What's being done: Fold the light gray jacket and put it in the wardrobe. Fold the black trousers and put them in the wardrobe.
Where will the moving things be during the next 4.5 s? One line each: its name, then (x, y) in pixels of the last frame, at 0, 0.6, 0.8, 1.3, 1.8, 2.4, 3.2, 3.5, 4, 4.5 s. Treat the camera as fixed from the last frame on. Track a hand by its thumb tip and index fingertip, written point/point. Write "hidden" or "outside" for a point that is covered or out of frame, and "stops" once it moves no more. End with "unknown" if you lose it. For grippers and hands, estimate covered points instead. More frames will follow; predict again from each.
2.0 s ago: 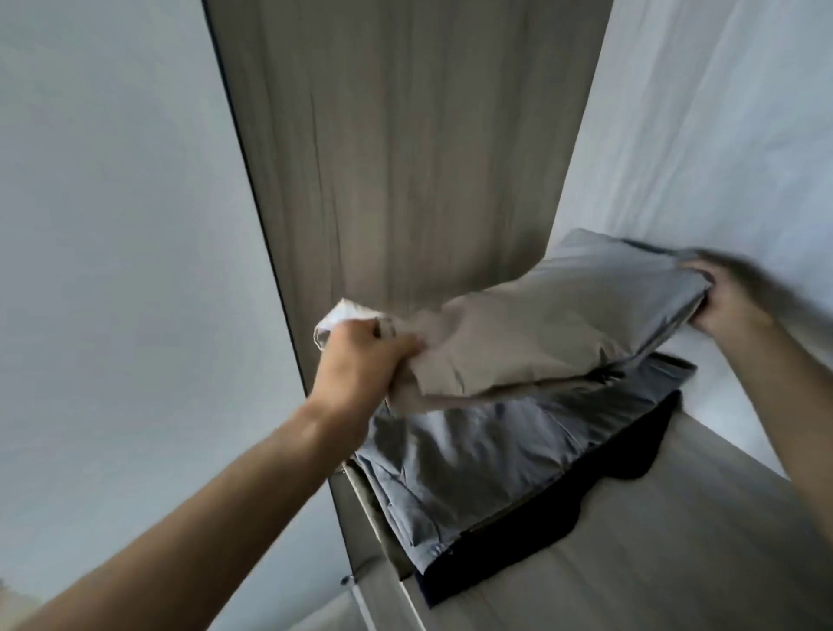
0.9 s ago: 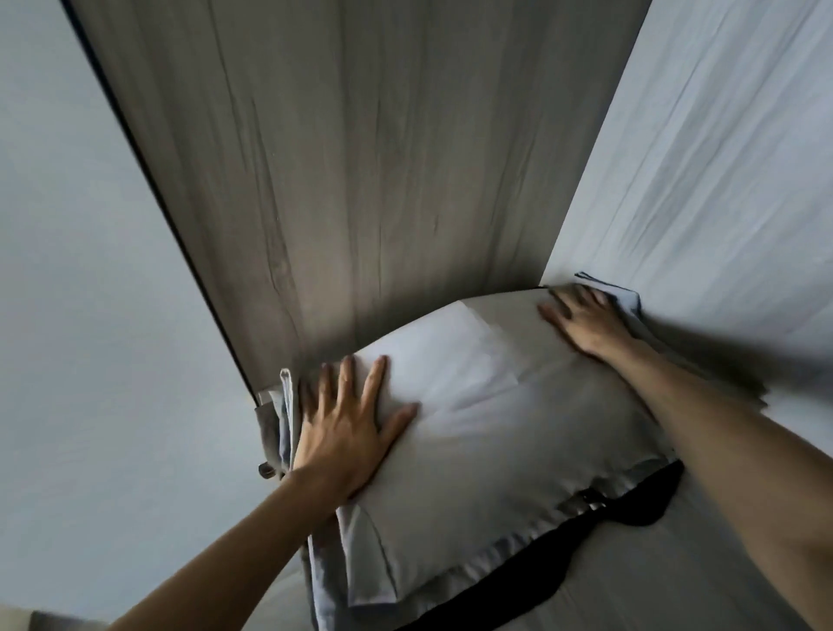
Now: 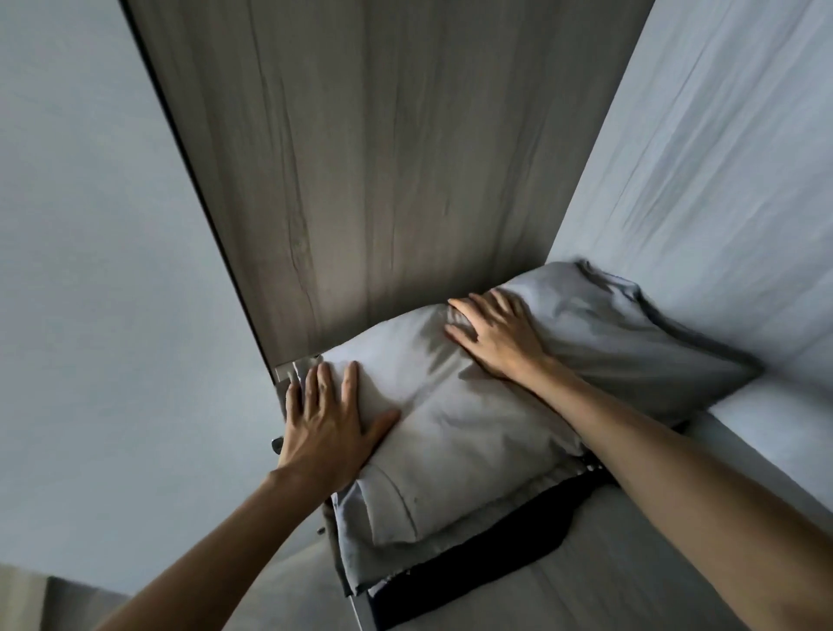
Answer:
left hand: (394, 409)/(349, 357) (490, 478)/(461, 403) (472, 477)/(448, 410) (499, 353)/(492, 310) outside unknown
right hand: (445, 335)/(453, 314) (636, 359)/(650, 353) (665, 365)/(672, 371) (517, 440)/(533, 414) outside unknown

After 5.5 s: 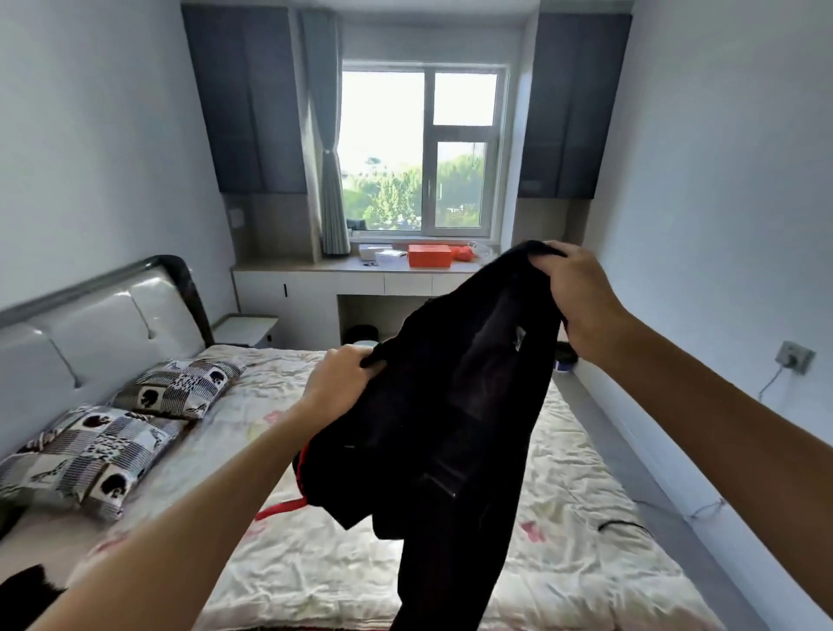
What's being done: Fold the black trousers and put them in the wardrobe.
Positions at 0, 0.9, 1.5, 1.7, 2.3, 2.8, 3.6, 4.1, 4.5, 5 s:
black trousers with red drawstring: (449, 436) (491, 416) (468, 463) (461, 487) (459, 498) (427, 529) (499, 438) (559, 392) (584, 586) (445, 625)
left hand: (384, 356)/(384, 366) (327, 381)/(337, 370) (322, 344)/(344, 351) (304, 340)/(339, 335) (406, 334)/(409, 329) (366, 315)/(366, 307) (345, 295)/(363, 281) (412, 234)/(408, 215) (332, 231)/(292, 196) (328, 423)/(319, 407)
right hand: (530, 262)/(514, 262) (563, 260)/(546, 244) (614, 335)/(592, 326) (592, 352)/(582, 360) (462, 397)/(424, 383) (391, 466)/(422, 469) (575, 280)/(586, 233) (587, 286)/(609, 219) (764, 325)/(764, 338) (612, 425)/(586, 425)

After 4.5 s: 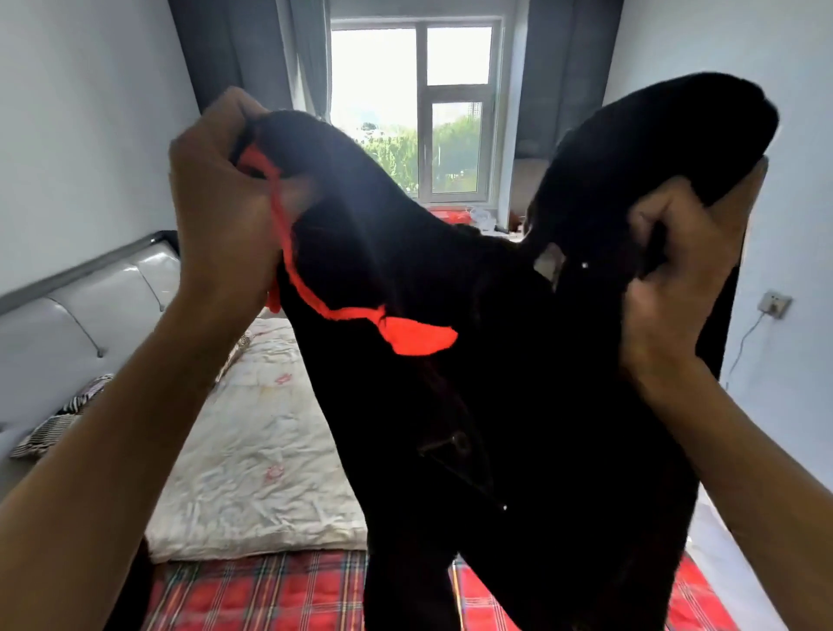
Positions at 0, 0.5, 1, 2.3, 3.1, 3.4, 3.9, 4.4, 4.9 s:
black trousers with red drawstring: (508, 436) (431, 516) (441, 529) (437, 551) (444, 557) (443, 559) (446, 559) (464, 574) (461, 582)
left hand: (317, 186)/(284, 159) (330, 361)/(321, 348) (400, 453)/(398, 439) outside outside outside outside outside outside
right hand: (627, 241)/(628, 250) (573, 356)/(548, 355) (496, 462)/(492, 451) outside outside outside outside outside outside

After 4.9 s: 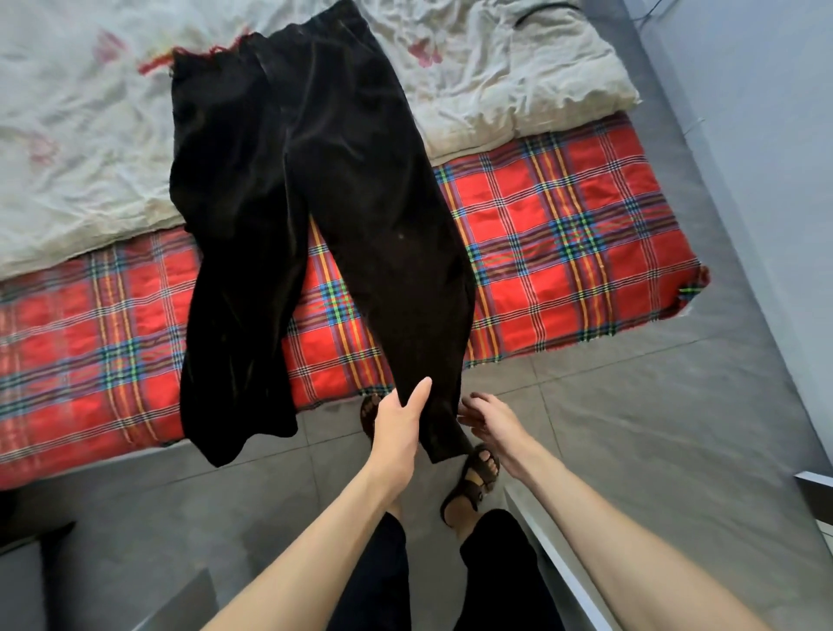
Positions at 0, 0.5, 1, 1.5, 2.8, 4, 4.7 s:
black trousers with red drawstring: (312, 215) (310, 214) (317, 207) (289, 184) (321, 192) (299, 168) (295, 165)
left hand: (431, 376)/(437, 375) (381, 375)/(394, 392) (438, 434)/(400, 402) (356, 307)/(373, 284) (276, 63)/(278, 68) (324, 221)/(317, 227) (215, 326)/(203, 318)
right hand: (463, 399)/(459, 399) (488, 385)/(479, 406) (558, 394)/(553, 410) (521, 239)/(508, 243) (359, 36)/(362, 31) (421, 183)/(432, 188) (278, 301)/(291, 304)

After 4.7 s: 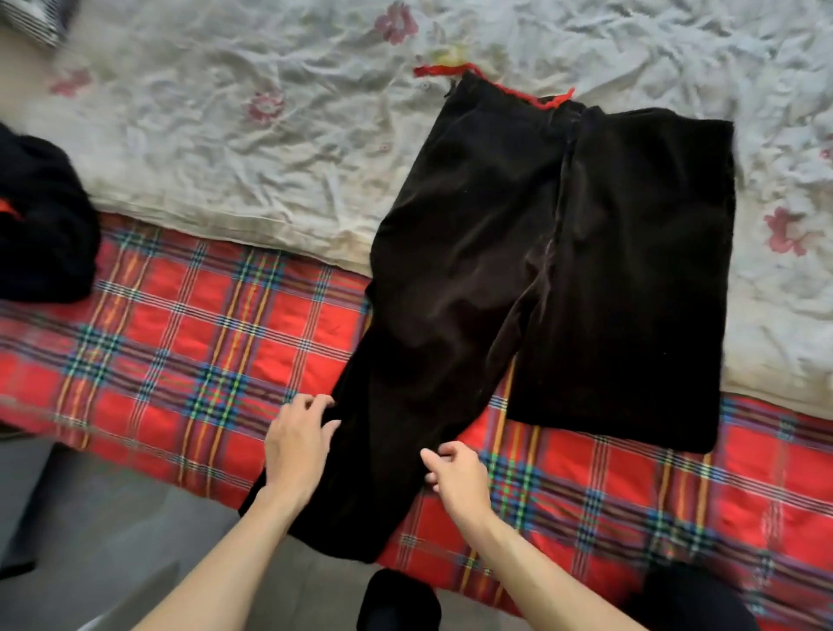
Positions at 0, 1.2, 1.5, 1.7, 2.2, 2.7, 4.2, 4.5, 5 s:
black trousers with red drawstring: (534, 293) (504, 313) (488, 339) (472, 351) (435, 400) (400, 447) (535, 284) (537, 267) (545, 271)
left hand: (335, 428)/(328, 410) (271, 442)/(278, 453) (264, 479)/(251, 496) (245, 479)/(240, 501) outside/(216, 630) outside (447, 142)/(435, 148) (443, 109)/(440, 102) (357, 294)/(350, 307)
right hand: (422, 452)/(431, 455) (408, 478)/(400, 470) (368, 524)/(380, 502) (334, 575)/(346, 554) outside outside (545, 180)/(581, 137) (577, 162)/(576, 126) (420, 182)/(436, 144)

